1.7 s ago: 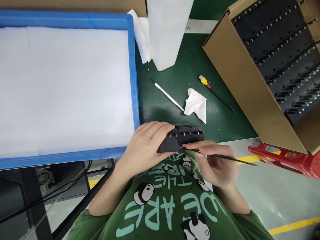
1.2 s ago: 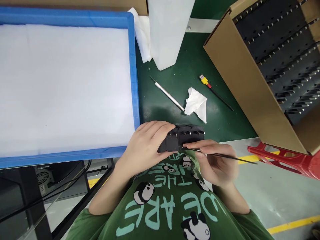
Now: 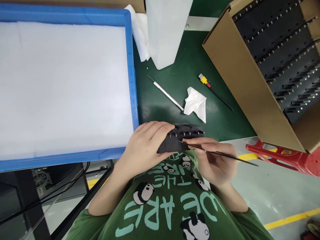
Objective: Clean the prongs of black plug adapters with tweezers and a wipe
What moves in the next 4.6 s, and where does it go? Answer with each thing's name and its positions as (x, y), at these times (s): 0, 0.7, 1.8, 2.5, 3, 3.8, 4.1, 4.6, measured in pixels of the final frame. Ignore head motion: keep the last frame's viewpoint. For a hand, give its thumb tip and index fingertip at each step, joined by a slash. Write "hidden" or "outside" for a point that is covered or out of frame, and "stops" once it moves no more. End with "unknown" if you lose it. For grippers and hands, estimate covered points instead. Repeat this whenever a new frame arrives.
black tweezers: (219, 153) (221, 154) (203, 164) (204, 165) (203, 164) (202, 167) (202, 166) (203, 161)
left hand: (175, 148)/(175, 129) (175, 149)/(175, 127) (170, 145)/(172, 122) (169, 146)/(171, 123) (164, 144)/(171, 122) (165, 144)/(171, 123) (165, 145)/(172, 123) (169, 146)/(173, 123)
right hand: (196, 151)/(204, 147) (199, 154)/(208, 151) (178, 153)/(180, 150) (181, 153)/(181, 151) (180, 153)/(179, 151) (181, 152)/(180, 152) (180, 153)/(181, 154) (181, 155)/(183, 156)

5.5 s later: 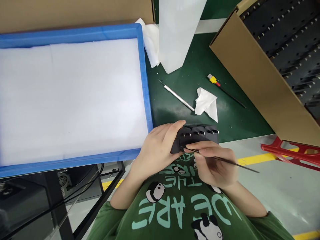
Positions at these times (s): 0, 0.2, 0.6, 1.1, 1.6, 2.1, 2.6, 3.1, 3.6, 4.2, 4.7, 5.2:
black tweezers: (221, 159) (221, 160) (223, 159) (225, 163) (225, 162) (226, 162) (226, 162) (227, 162) (242, 164) (212, 97) (195, 102) (196, 101)
left hand: (183, 146)/(186, 123) (184, 146)/(187, 123) (182, 147)/(185, 124) (181, 146)/(185, 124) (180, 147)/(185, 124) (180, 146)/(186, 124) (180, 145)/(186, 124) (180, 144)/(188, 124) (181, 154)/(177, 117) (179, 149)/(172, 117) stops
right hand: (196, 155)/(199, 153) (196, 155)/(199, 154) (199, 157)/(205, 155) (198, 160)/(201, 160) (199, 158)/(201, 157) (199, 160)/(201, 158) (199, 159)/(202, 158) (200, 159)/(203, 159) (211, 161)/(220, 158) (198, 117)/(197, 112) (184, 119)/(181, 115) (185, 118)/(181, 114)

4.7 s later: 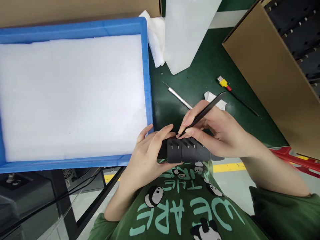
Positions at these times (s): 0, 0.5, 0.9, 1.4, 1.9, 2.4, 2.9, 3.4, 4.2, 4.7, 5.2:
black tweezers: (202, 114) (204, 113) (225, 102) (301, 159) (257, 124) stops
white wipe: (214, 99) (214, 99) (214, 99) (214, 99) (214, 99) hidden hidden hidden (246, 201) (171, 201) (192, 156)
left hand: (180, 159)/(174, 126) (180, 159)/(174, 126) (180, 159)/(174, 126) (187, 158)/(192, 132) (181, 166)/(180, 132) (183, 175)/(177, 132) (181, 170)/(179, 133) (177, 157)/(177, 131) (178, 157)/(175, 130) (174, 151)/(176, 131) (174, 152)/(177, 131)
right hand: (189, 130)/(186, 126) (190, 129)/(186, 126) (204, 122)/(207, 118) (277, 149)/(301, 148) (237, 112)/(236, 106) unknown

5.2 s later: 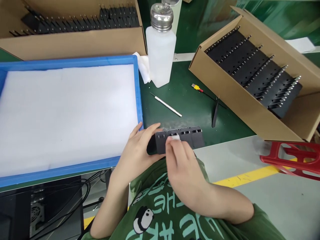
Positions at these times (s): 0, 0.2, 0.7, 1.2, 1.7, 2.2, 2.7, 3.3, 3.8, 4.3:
white wipe: (174, 139) (172, 190) (159, 137) (185, 124) (216, 122) (159, 127) (157, 130) (174, 120) (195, 120) (221, 132)
group of black plug adapters: (174, 141) (174, 142) (169, 136) (174, 135) (175, 135) (170, 139) (175, 141) (173, 139) (172, 137) (176, 135)
left hand: (163, 148)/(162, 125) (165, 152)/(159, 126) (186, 154)/(200, 144) (185, 155)/(200, 145) (184, 153)/(198, 146) (186, 154)/(201, 147) (187, 158)/(201, 146) (186, 156)/(201, 146) (186, 155)/(201, 146) (185, 160)/(178, 142)
right hand: (175, 153)/(167, 141) (191, 171)/(163, 170) (162, 133)/(167, 142) (195, 127)/(191, 137) (211, 116)/(203, 119) (171, 121)/(166, 132) (166, 131)/(168, 136) (180, 117)/(172, 128) (198, 116)/(190, 128) (227, 137)/(220, 114)

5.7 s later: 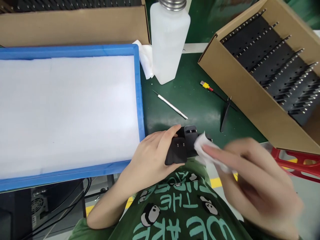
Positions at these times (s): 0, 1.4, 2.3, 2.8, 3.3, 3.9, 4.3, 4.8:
white wipe: (207, 151) (194, 194) (197, 144) (251, 163) (182, 152) (190, 151) (182, 151) (266, 145)
group of black plug adapters: (180, 147) (175, 148) (185, 141) (185, 145) (183, 142) (181, 145) (181, 143) (189, 142)
left hand: (183, 159)/(182, 127) (171, 159)/(171, 128) (181, 146)/(189, 124) (187, 157)/(188, 132) (175, 147)/(186, 134) (179, 149)/(187, 134) (178, 149)/(186, 134) (193, 170)/(203, 154)
right hand: (218, 161)/(200, 150) (212, 197)/(192, 193) (200, 163)/(186, 149) (251, 168)/(253, 156) (191, 167)/(179, 157) (194, 163)/(179, 157) (194, 164)/(178, 156) (267, 138)/(266, 132)

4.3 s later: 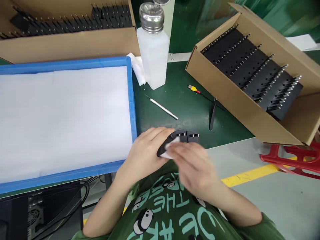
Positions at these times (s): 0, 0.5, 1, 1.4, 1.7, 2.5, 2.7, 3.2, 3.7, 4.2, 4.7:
white wipe: (170, 147) (241, 136) (215, 124) (197, 128) (194, 125) (211, 108) (186, 120) (147, 133) (187, 126) (270, 157) (242, 180)
group of black plug adapters: (171, 140) (176, 137) (170, 134) (169, 133) (168, 134) (168, 135) (168, 135) (168, 136) (168, 138) (177, 139) (135, 177)
left hand: (169, 146)/(174, 132) (181, 164)/(187, 147) (188, 157)/(198, 150) (185, 157)/(196, 151) (184, 156)/(196, 150) (185, 157)/(197, 149) (186, 156)/(197, 148) (187, 158)/(197, 148) (187, 154)/(196, 147) (181, 148)/(175, 128) (44, 192)/(138, 156)
right hand: (181, 158)/(167, 152) (243, 130)/(238, 124) (221, 122)/(215, 118) (193, 128)/(193, 128) (191, 128)/(199, 130) (205, 108)/(208, 107) (185, 121)/(187, 122) (152, 131)/(161, 127) (183, 129)/(191, 128) (264, 150)/(271, 150) (250, 180)/(250, 171)

